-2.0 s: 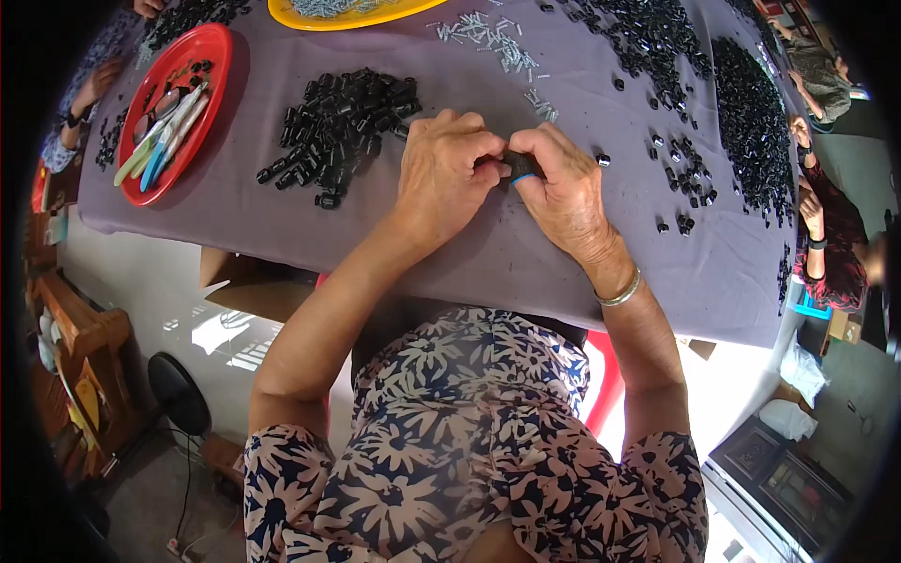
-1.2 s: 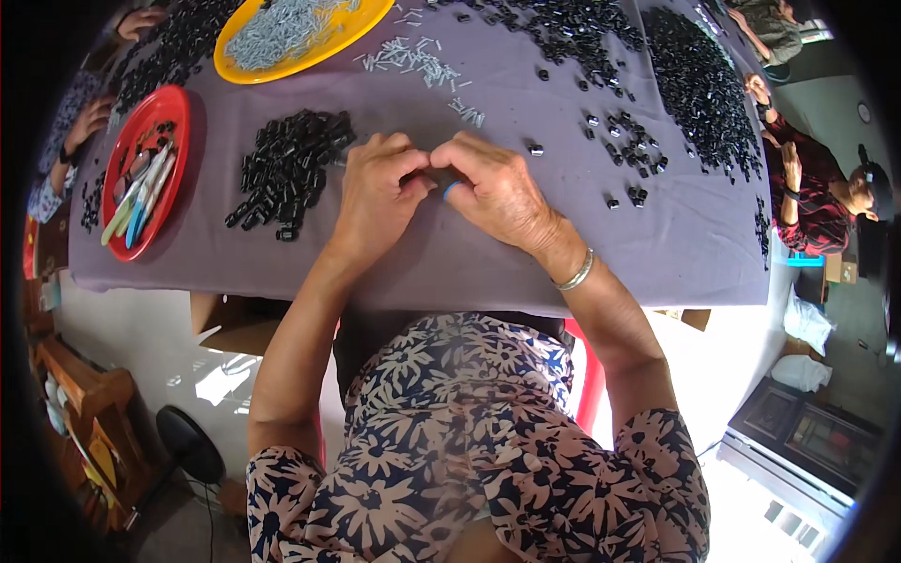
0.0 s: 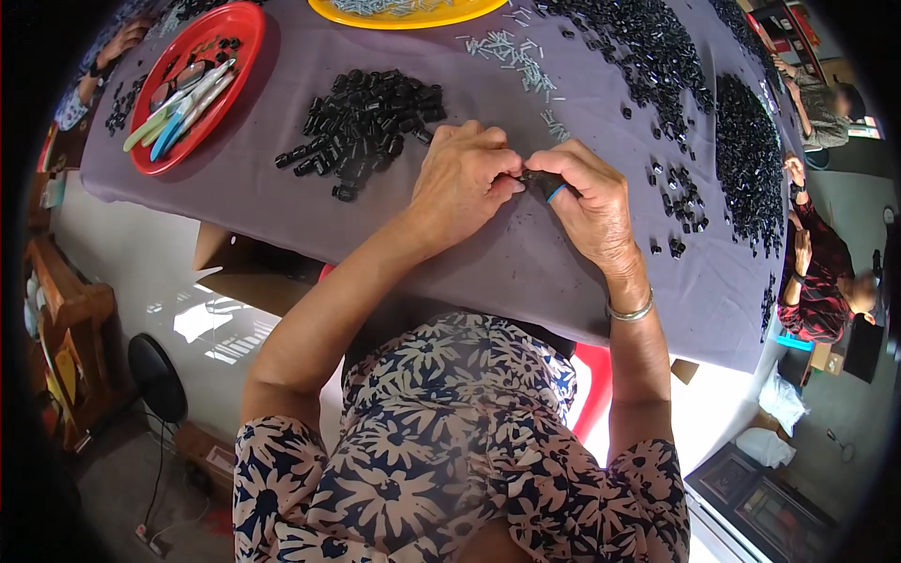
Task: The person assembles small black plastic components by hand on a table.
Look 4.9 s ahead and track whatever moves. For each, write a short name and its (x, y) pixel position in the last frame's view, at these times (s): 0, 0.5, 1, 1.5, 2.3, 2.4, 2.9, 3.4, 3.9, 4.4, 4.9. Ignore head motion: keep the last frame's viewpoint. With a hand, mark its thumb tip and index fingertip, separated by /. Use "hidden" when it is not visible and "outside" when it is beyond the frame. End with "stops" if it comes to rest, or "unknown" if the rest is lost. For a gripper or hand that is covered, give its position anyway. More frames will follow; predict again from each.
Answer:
small black plastic clip: (520, 177) (519, 176) (516, 177) (533, 157) hidden hidden hidden hidden hidden hidden hidden
left hand: (510, 186)/(511, 178) (512, 187)/(509, 181) (509, 187)/(513, 172) (517, 188)/(541, 141) (491, 184)/(508, 153) (488, 173)/(506, 158) (533, 227)/(547, 203) (559, 251)/(579, 234) (577, 243)/(594, 237) (578, 231)/(603, 227) (588, 245)/(609, 248)
right hand: (559, 184)/(534, 161) (551, 183)/(532, 165) (550, 187)/(528, 173) (538, 177)/(536, 173) (528, 195)/(520, 175) (545, 208)/(541, 181) (579, 249)/(577, 225) (578, 238)/(596, 199) (588, 241)/(615, 204) (590, 227)/(620, 198) (585, 201)/(596, 194)

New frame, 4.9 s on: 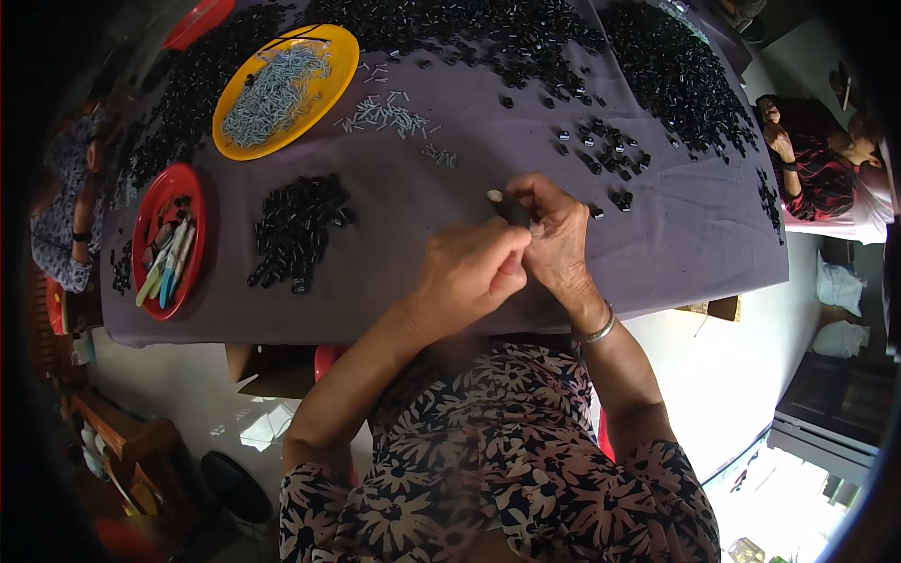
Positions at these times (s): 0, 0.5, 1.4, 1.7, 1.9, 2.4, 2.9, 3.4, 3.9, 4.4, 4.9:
left hand: (505, 247)/(517, 242) (529, 256)/(541, 247) (450, 266)/(446, 234) (451, 262)/(444, 235) (457, 259)/(451, 232) (430, 265)/(426, 227) (419, 246)/(419, 232) (432, 247)/(431, 234) (431, 250)/(431, 240) (435, 243)/(430, 237) (437, 242)/(428, 238)
right hand: (495, 207)/(504, 195) (515, 190)/(488, 195) (649, 164)/(635, 146) (628, 148)/(612, 139) (623, 141)/(607, 135) (461, 249)/(438, 240) (524, 170)/(512, 163) (502, 151)/(483, 146) (473, 120)/(448, 118) (462, 224)/(449, 220) (455, 223)/(436, 221)

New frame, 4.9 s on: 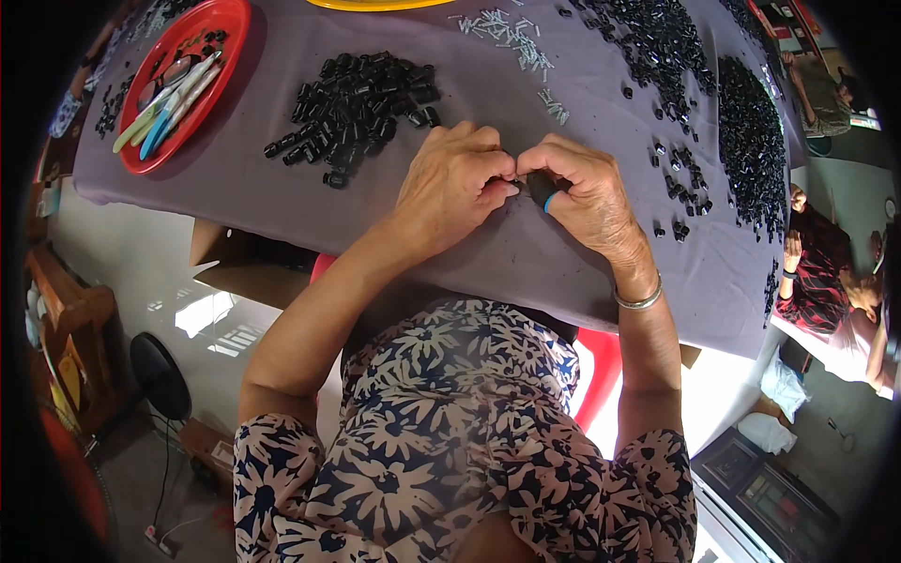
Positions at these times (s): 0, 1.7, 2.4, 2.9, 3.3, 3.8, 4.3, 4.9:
left hand: (507, 188)/(503, 180) (494, 187)/(498, 180) (502, 189)/(504, 180) (507, 189)/(506, 182) (508, 190)/(507, 179) (508, 189)/(505, 181) (508, 191)/(516, 161) (505, 200)/(529, 147)
right hand: (535, 178)/(523, 168) (671, 173)/(666, 159) (551, 186)/(540, 171) (553, 188)/(528, 168) (561, 194)/(525, 174) (558, 195)/(520, 175) (547, 184)/(517, 170) (522, 195)/(521, 180)

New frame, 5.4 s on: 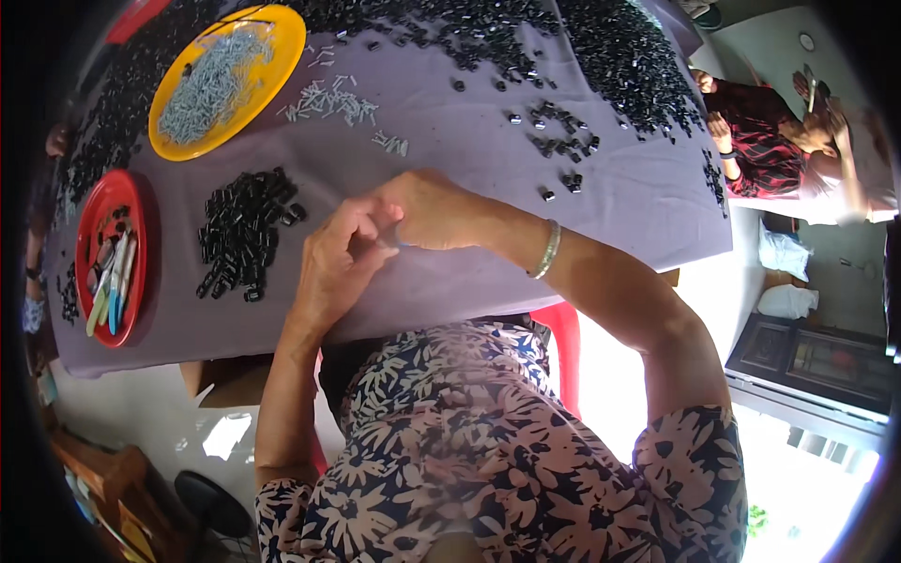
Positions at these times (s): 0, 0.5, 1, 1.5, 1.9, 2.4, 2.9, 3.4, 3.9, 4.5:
small black plastic clip: hidden hidden hidden hidden (377, 244) (382, 234) (380, 234) (372, 227) (373, 223) (366, 224)
left hand: (381, 245)/(379, 211) (313, 227)/(310, 214) (332, 227)/(330, 213) (375, 241)/(361, 215) (375, 258)/(369, 223) (375, 245)/(371, 230) (376, 242)/(373, 229) (368, 236)/(368, 225) (368, 234)/(367, 222) (359, 234)/(364, 224)
right hand: (399, 229)/(387, 222) (509, 212)/(486, 195) (585, 147)/(564, 132) (469, 186)/(468, 175) (393, 241)/(382, 238) (411, 161)/(393, 158) (396, 126)/(382, 129) (382, 168)/(378, 171) (387, 209)/(373, 197) (379, 212)/(361, 204)

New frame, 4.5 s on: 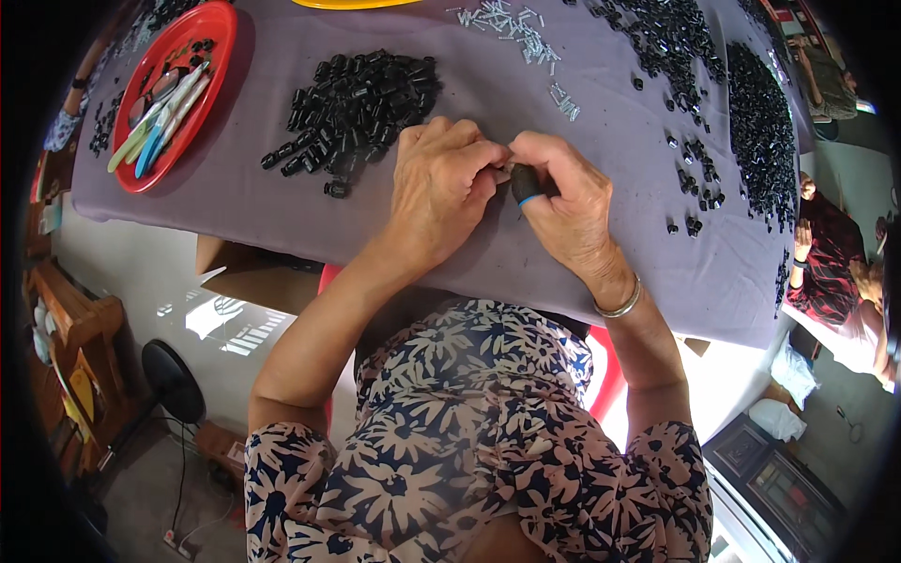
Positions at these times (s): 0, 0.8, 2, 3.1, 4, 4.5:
small black plastic clip: (503, 166) (481, 159) (499, 160) (494, 160) (502, 156) (503, 156)
right hand: (523, 161)/(518, 143) (514, 172)/(492, 145) (542, 167)/(512, 146) (671, 99)/(654, 72) (655, 123)/(649, 111) (547, 146)/(537, 132)

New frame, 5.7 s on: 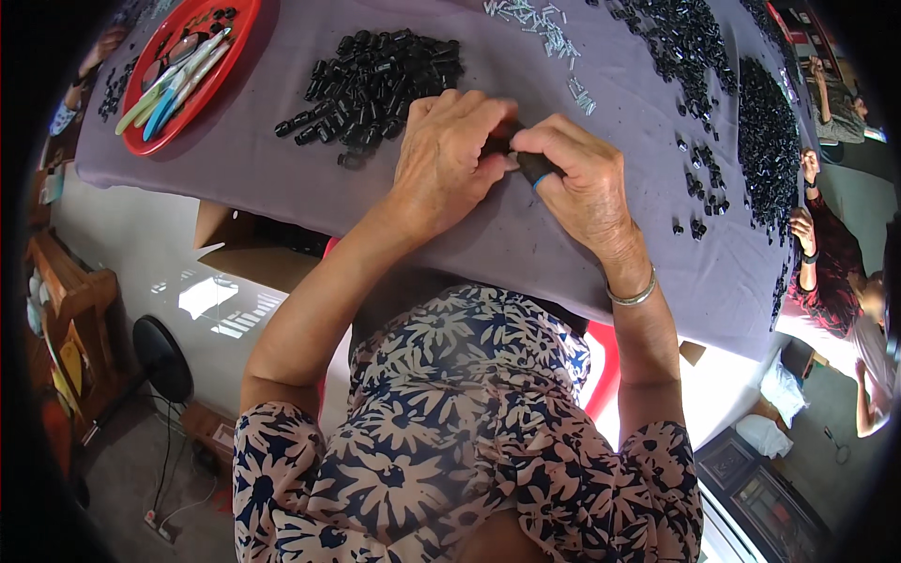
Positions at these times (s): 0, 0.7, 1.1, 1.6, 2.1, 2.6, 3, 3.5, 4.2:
handful of black plastic pieces: hidden hidden (670, 69) (670, 69) (647, 61) (644, 182) (643, 178) (643, 178) (636, 168)
left hand: (502, 155)/(515, 125) (483, 162)/(501, 101) (488, 166)/(507, 121) (427, 123)/(434, 110) (407, 115)/(410, 98) (416, 116)/(419, 97) (453, 137)/(465, 124) (502, 167)/(511, 157) (502, 169)/(511, 159)
right hand: (543, 156)/(521, 138) (511, 151)/(510, 140) (508, 144)/(505, 137) (680, 127)/(683, 106) (642, 85)/(645, 62) (673, 196)/(664, 163) (721, 208)/(720, 199) (689, 229)/(686, 215) (664, 194)/(652, 156)

